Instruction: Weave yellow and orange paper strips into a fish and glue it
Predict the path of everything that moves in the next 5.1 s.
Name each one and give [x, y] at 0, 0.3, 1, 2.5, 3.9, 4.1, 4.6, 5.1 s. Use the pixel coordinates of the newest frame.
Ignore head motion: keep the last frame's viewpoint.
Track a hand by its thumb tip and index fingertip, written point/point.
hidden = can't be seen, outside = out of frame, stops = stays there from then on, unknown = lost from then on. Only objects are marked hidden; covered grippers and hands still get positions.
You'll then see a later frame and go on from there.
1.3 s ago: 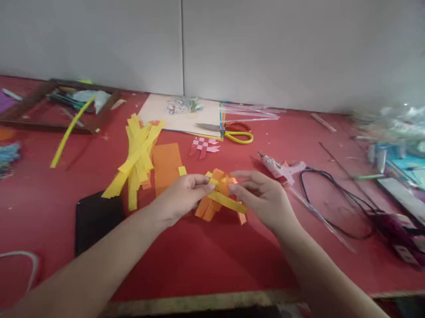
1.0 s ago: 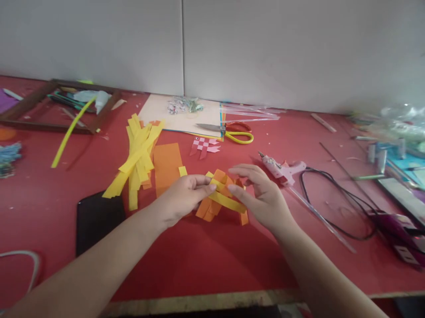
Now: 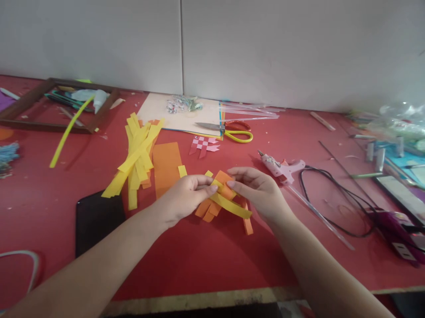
woven yellow and orange paper piece: [219, 193] [220, 193] [219, 192] [218, 193] [222, 174] [226, 174] [219, 183] [213, 174]
left hand: [222, 186]/[221, 185] [221, 185]/[222, 185] [220, 186]/[219, 181] [220, 184]/[214, 177] [217, 169]/[222, 167] [220, 176]/[220, 162] [214, 176]/[214, 176] [215, 174]/[215, 168]
right hand: [227, 182]/[226, 172] [230, 177]/[228, 173] [221, 188]/[225, 174] [243, 175]/[236, 172] [222, 188]/[230, 179] [228, 182]/[230, 177] [232, 186]/[218, 189] [246, 168]/[241, 164]

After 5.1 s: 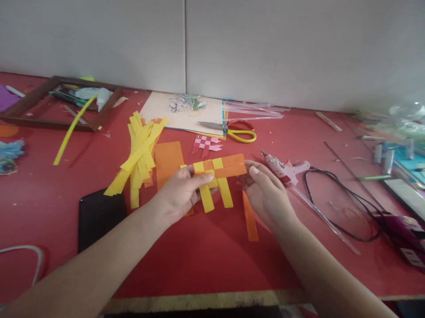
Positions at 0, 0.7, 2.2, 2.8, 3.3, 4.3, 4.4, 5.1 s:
woven yellow and orange paper piece: [215, 174] [221, 179] [222, 186] [231, 184] [223, 177] [231, 188] [226, 193] [223, 201]
left hand: [217, 174]/[217, 168] [228, 179]/[228, 173] [224, 179]/[223, 171] [214, 170]/[220, 178] [223, 175]/[219, 181] [222, 169]/[220, 172] [232, 184]/[222, 180] [231, 193]/[220, 173]
right hand: [249, 168]/[244, 164] [232, 180]/[229, 175] [228, 185]/[226, 180] [241, 187]/[235, 190] [239, 187]/[222, 190] [235, 180]/[234, 182] [229, 188]/[226, 185] [230, 186]/[229, 183]

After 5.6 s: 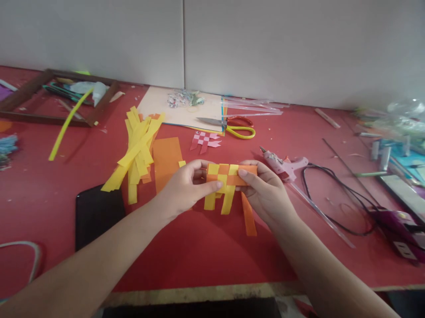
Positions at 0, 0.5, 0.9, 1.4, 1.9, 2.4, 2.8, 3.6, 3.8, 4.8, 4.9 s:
woven yellow and orange paper piece: [226, 179] [225, 176] [225, 182] [220, 193] [221, 189] [215, 179] [208, 166] [202, 158] [203, 160] stops
orange paper strip: [248, 214] [248, 214] [248, 214] [248, 214] [248, 214] [248, 214] [248, 210] [245, 178] [258, 159] [251, 167] [250, 168]
left hand: [227, 182]/[218, 170] [226, 180]/[219, 169] [222, 177]/[217, 166] [230, 191]/[220, 188] [225, 180]/[220, 186] [219, 172]/[214, 175] [204, 158]/[201, 158] [196, 153]/[194, 153] [199, 156]/[196, 157] [202, 158]/[199, 160] [201, 158]/[200, 160]
right hand: [240, 168]/[241, 167] [234, 176]/[234, 162] [231, 179]/[236, 162] [224, 187]/[226, 164] [226, 182]/[230, 161] [243, 176]/[248, 175] [239, 181]/[248, 183] [243, 171]/[237, 165] [254, 161]/[245, 156] [251, 164]/[246, 163] [250, 166]/[245, 163]

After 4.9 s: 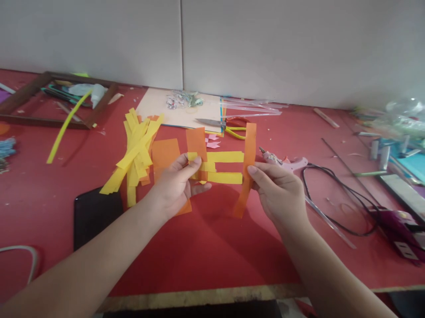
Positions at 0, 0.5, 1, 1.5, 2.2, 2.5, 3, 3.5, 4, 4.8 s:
woven yellow and orange paper piece: [205, 163] [204, 164] [204, 164] [205, 164] [204, 164] [205, 165] [206, 165] [209, 168] stops
orange paper strip: [248, 170] [247, 170] [244, 173] [241, 176] [242, 175] [235, 182] [232, 183] [230, 183] [232, 185] [229, 183]
left hand: [200, 160]/[198, 161] [199, 160]/[197, 162] [202, 160]/[197, 160] [201, 160]/[197, 161] [199, 161]/[198, 159] [200, 162]/[198, 160] [201, 162]/[200, 161] [205, 162]/[205, 163] [213, 166]/[208, 161] [214, 164]/[214, 164]
right hand: [249, 167]/[245, 164] [248, 166]/[243, 164] [245, 171]/[242, 169] [241, 172]/[244, 177] [243, 172]/[243, 177] [237, 179]/[238, 181] [235, 181]/[233, 183] [233, 182]/[230, 184] [235, 177]/[232, 182] [234, 179]/[234, 178]

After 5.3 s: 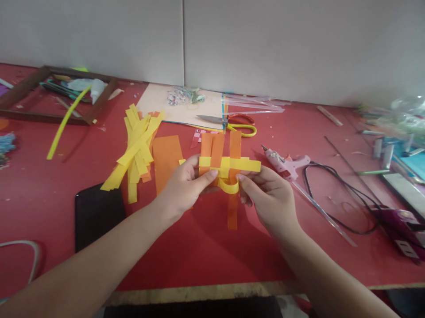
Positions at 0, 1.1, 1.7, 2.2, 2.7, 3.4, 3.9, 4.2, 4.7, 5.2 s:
woven yellow and orange paper piece: [218, 168] [218, 166] [216, 166] [217, 166] [219, 167] [221, 169] [213, 161] [213, 161] [214, 164] [221, 172]
orange paper strip: [233, 179] [232, 180] [232, 180] [232, 181] [233, 180] [229, 174] [216, 160] [217, 158] [219, 161] [228, 166]
left hand: [224, 168]/[220, 161] [223, 168]/[219, 166] [220, 168]/[218, 165] [221, 168]/[220, 167] [224, 170]/[223, 166] [231, 171]/[229, 171] [216, 161]/[219, 157] [215, 161]/[219, 155] [222, 166]/[224, 162] [228, 175]/[227, 169]
right hand: [238, 175]/[237, 178] [235, 176]/[235, 178] [236, 176]/[235, 179] [233, 176]/[235, 179] [236, 177]/[238, 179] [238, 178]/[233, 176] [235, 179]/[237, 182] [230, 182]/[230, 185] [231, 185]/[227, 185] [247, 172]/[235, 170]

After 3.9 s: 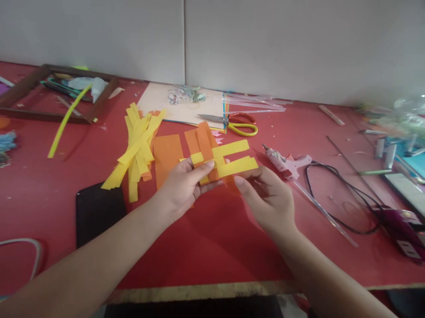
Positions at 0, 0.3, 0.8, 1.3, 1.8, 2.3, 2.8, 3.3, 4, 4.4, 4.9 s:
woven yellow and orange paper piece: [214, 160] [214, 160] [215, 163] [222, 171] [226, 180] [224, 173] [226, 169] [229, 169] [223, 176] [225, 188] [220, 177]
orange paper strip: [217, 159] [218, 158] [220, 160] [229, 165] [233, 178] [232, 172] [234, 169] [236, 169] [233, 176] [232, 184] [225, 169]
left hand: [217, 160]/[220, 156] [216, 160]/[220, 154] [223, 165]/[225, 161] [229, 174]/[228, 168] [234, 186]/[220, 167] [228, 177]/[215, 164] [225, 175]/[216, 160] [217, 168]/[215, 164] [223, 173]/[214, 163] [232, 194]/[226, 174] [227, 179]/[219, 162]
right hand: [236, 178]/[238, 181] [231, 181]/[231, 185] [232, 184]/[228, 184] [248, 172]/[236, 169] [253, 157]/[235, 160] [240, 171]/[246, 154] [244, 168]/[250, 155] [243, 167]/[248, 157] [239, 174]/[236, 163] [234, 178]/[240, 161] [235, 181]/[239, 157]

